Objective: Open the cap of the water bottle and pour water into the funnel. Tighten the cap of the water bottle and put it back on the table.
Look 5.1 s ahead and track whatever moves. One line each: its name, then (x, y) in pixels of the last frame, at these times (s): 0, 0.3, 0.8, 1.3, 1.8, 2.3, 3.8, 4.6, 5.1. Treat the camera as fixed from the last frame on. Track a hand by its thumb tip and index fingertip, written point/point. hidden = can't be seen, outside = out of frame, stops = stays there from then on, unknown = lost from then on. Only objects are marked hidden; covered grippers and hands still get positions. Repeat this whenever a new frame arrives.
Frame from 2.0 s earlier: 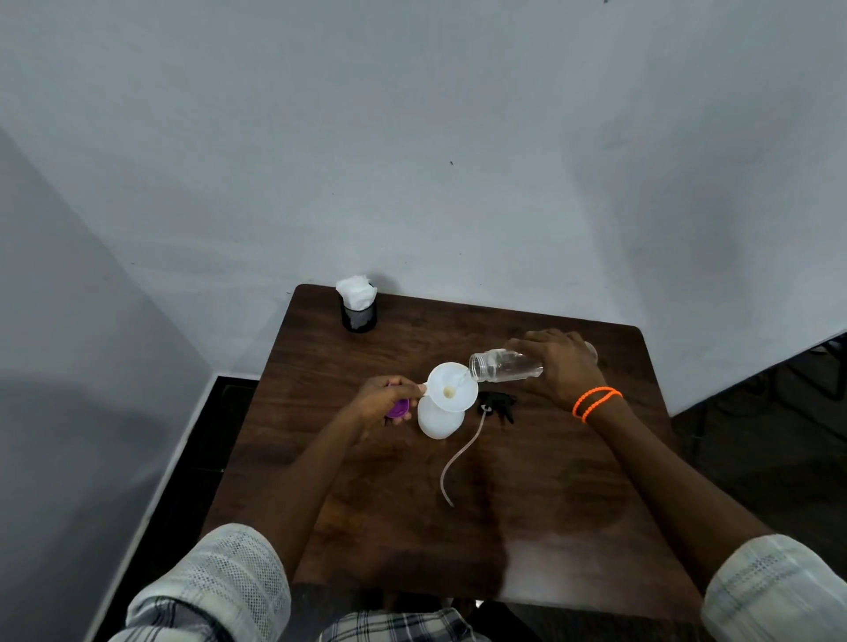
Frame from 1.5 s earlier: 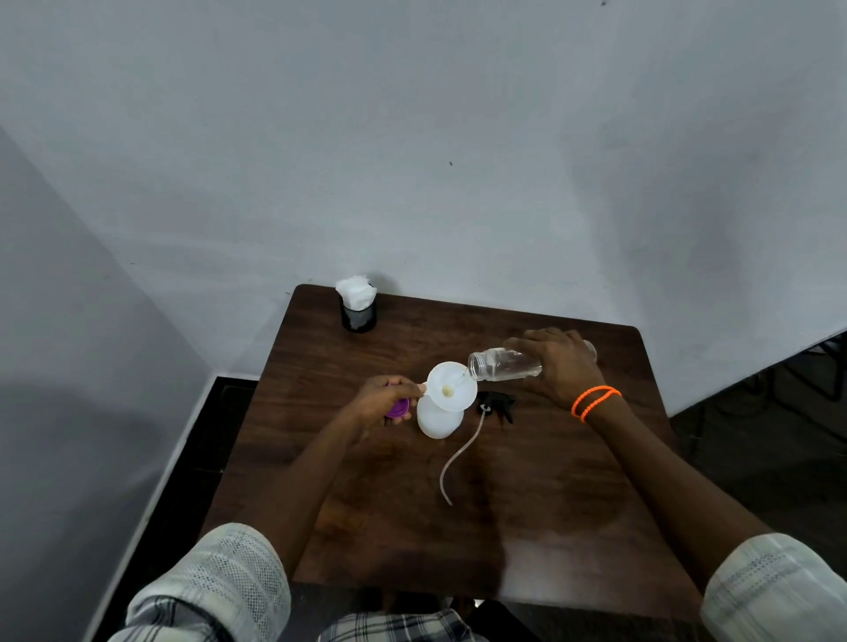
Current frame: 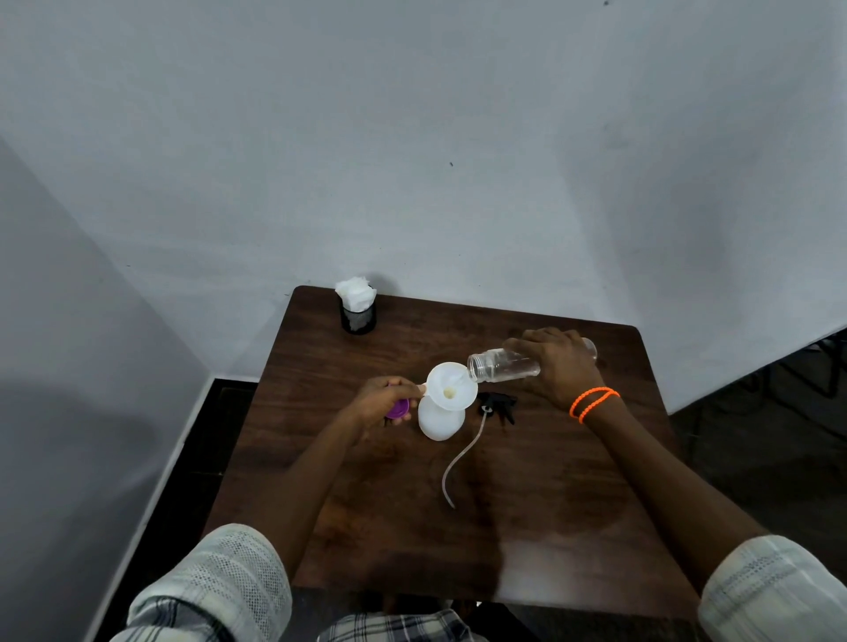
clear water bottle: (527, 361) (524, 361) (523, 360) (521, 360) (522, 358) (524, 356) (519, 356) (495, 325) (497, 326)
purple bottle cap: (397, 409) (398, 409) (397, 408) (396, 408) (395, 407) (395, 408) (391, 408) (475, 241) (489, 256)
left hand: (424, 390)/(418, 400) (424, 390)/(419, 400) (424, 390)/(419, 397) (423, 390)/(418, 396) (423, 389)/(418, 396) (422, 390)/(417, 397) (406, 371)/(412, 398) (499, 238)/(479, 228) (506, 273)/(498, 241)
right hand: (522, 381)/(511, 351) (522, 381)/(509, 351) (523, 377)/(509, 349) (520, 377)/(506, 349) (524, 379)/(509, 350) (524, 375)/(510, 347) (518, 378)/(516, 337) (485, 337)/(498, 299) (485, 331)/(497, 291)

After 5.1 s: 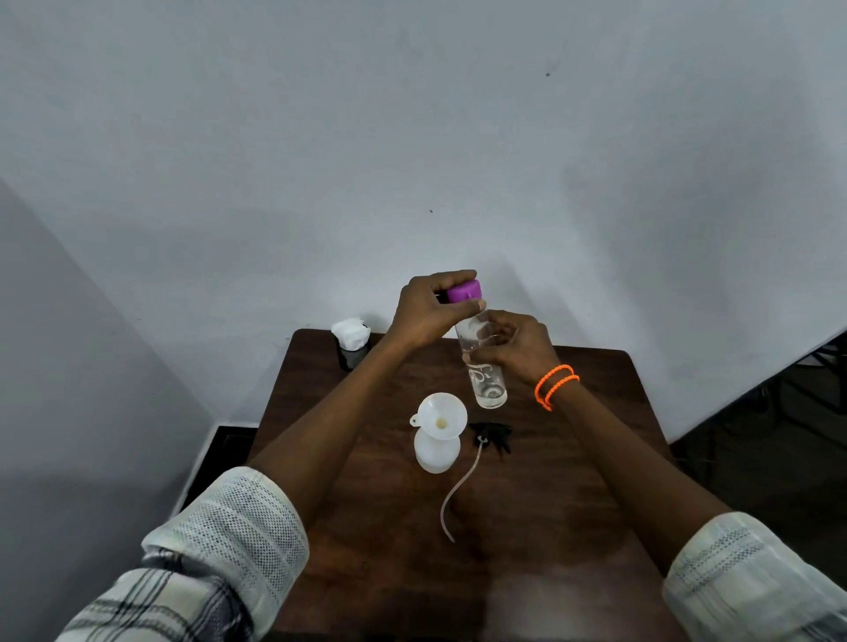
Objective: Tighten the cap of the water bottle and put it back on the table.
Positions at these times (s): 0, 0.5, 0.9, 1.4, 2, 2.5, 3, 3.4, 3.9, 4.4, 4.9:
clear water bottle: (478, 355) (477, 353) (474, 345) (470, 343) (467, 341) (461, 339) (460, 349) (458, 338) (435, 331) (425, 340) (416, 341)
purple bottle cap: (464, 291) (474, 290) (479, 280) (479, 278) (474, 281) (470, 269) (457, 277) (451, 282) (446, 290) (430, 310) (419, 312)
left hand: (481, 306)/(472, 277) (459, 297)/(468, 283) (478, 283)/(457, 267) (475, 282)/(463, 269) (448, 279)/(456, 277) (484, 280)/(464, 270) (481, 285)/(456, 269) (473, 293)/(460, 285) (452, 318)/(444, 292) (424, 335)/(428, 313) (415, 332)/(414, 313)
right hand: (466, 360)/(476, 323) (470, 360)/(478, 325) (469, 348)/(476, 316) (462, 343)/(471, 314) (463, 344)/(468, 313) (456, 335)/(466, 312) (444, 335)/(459, 309) (446, 340)/(457, 324) (431, 333)/(442, 307) (420, 343)/(428, 322) (412, 347)/(419, 326)

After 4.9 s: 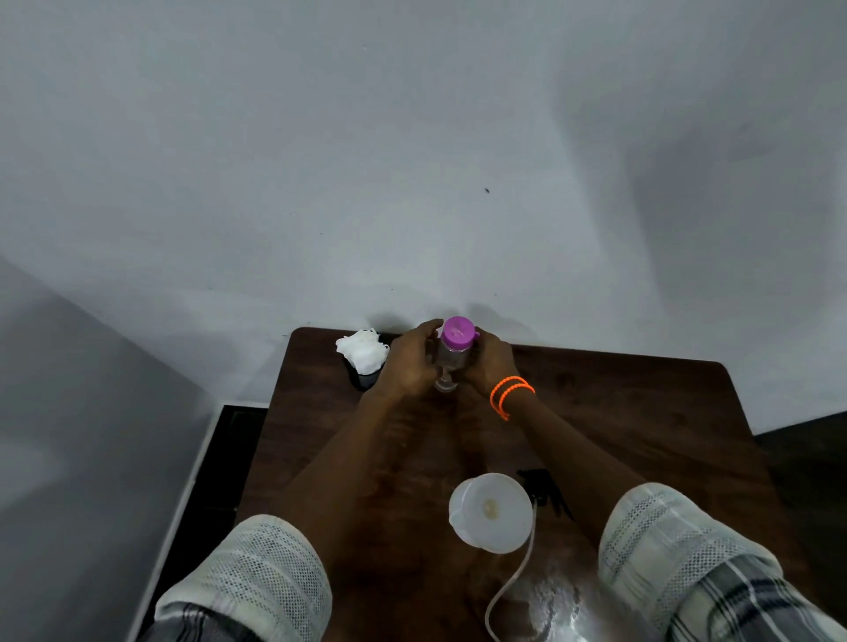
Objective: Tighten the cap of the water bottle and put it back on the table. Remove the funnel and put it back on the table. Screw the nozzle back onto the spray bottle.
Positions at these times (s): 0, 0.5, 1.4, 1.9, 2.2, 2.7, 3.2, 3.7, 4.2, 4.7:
white plastic funnel: (496, 511) (496, 511) (498, 512) (492, 505) (507, 490) (508, 431) (498, 403) (501, 388) stops
left hand: (452, 364)/(450, 329) (452, 389)/(447, 369) (461, 503)/(459, 513) (461, 495)/(456, 509) (476, 472)/(468, 479) (481, 419)/(477, 429) (487, 418)/(479, 416) (477, 409)/(483, 402) (481, 407)/(483, 401) (466, 452)/(467, 441)
right hand: (446, 374)/(455, 341) (484, 405)/(493, 383) (528, 502)/(527, 497) (527, 493)/(526, 488) (542, 483)/(538, 482) (547, 417)/(536, 425) (504, 433)/(515, 398) (504, 417)/(511, 382) (507, 405)/(513, 378) (547, 447)/(555, 441)

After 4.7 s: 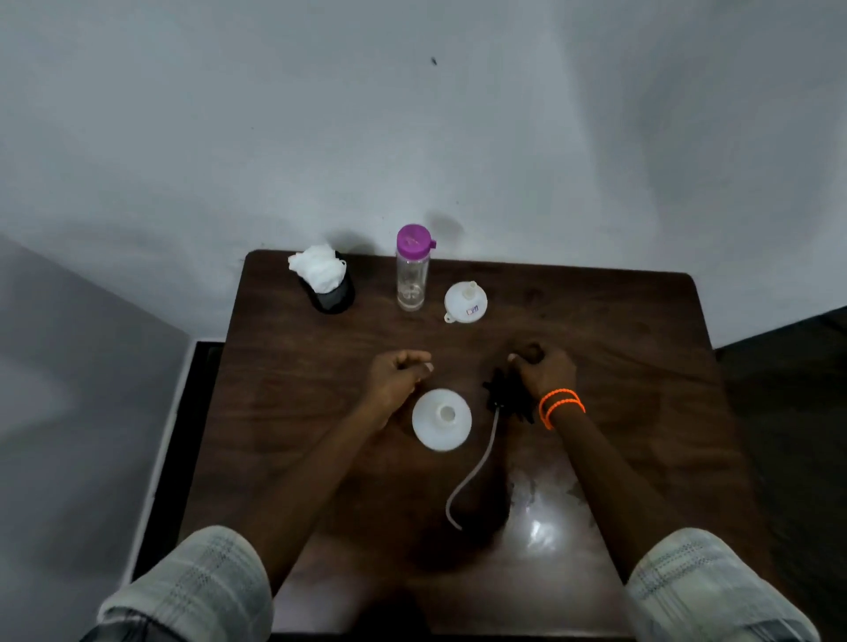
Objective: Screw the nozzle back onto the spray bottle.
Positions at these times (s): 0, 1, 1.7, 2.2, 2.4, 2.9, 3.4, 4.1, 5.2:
white spray bottle: (442, 420) (446, 422) (449, 420) (461, 428) (467, 430) (478, 426) (492, 402) (490, 397) (485, 397)
black spray nozzle with tube: (507, 394) (489, 393) (603, 338) (632, 316) (630, 323) (662, 293) (587, 333) (528, 334) (515, 316)
left hand: (429, 366)/(430, 356) (453, 468)/(444, 385) (471, 452)/(451, 396) (476, 476)/(463, 398) (478, 483)/(467, 401) (489, 487)/(481, 396) (512, 469)/(487, 364) (518, 454)/(480, 355) (530, 456)/(492, 361)
right hand: (510, 359)/(518, 354) (477, 388)/(508, 388) (598, 333)/(601, 336) (635, 311)/(648, 322) (628, 320)/(639, 324) (635, 312)/(681, 293) (551, 367)/(622, 334) (511, 398)/(549, 341) (488, 380)/(508, 348)

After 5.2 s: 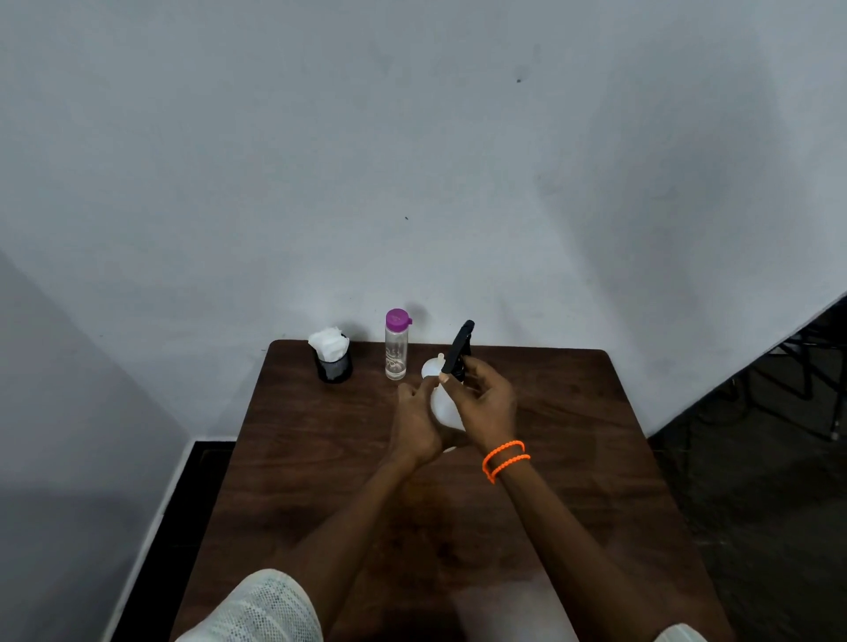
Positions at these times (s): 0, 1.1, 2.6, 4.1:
white spray bottle: (446, 409) (447, 409) (452, 418) (454, 425)
black spray nozzle with tube: (459, 348) (461, 352) (455, 367) (452, 355)
left hand: (475, 434)/(448, 379) (471, 435)/(443, 373) (467, 444)/(454, 389) (470, 452)/(452, 400)
right hand: (443, 379)/(454, 362) (435, 376)/(452, 369) (453, 386)/(456, 344) (436, 381)/(448, 362)

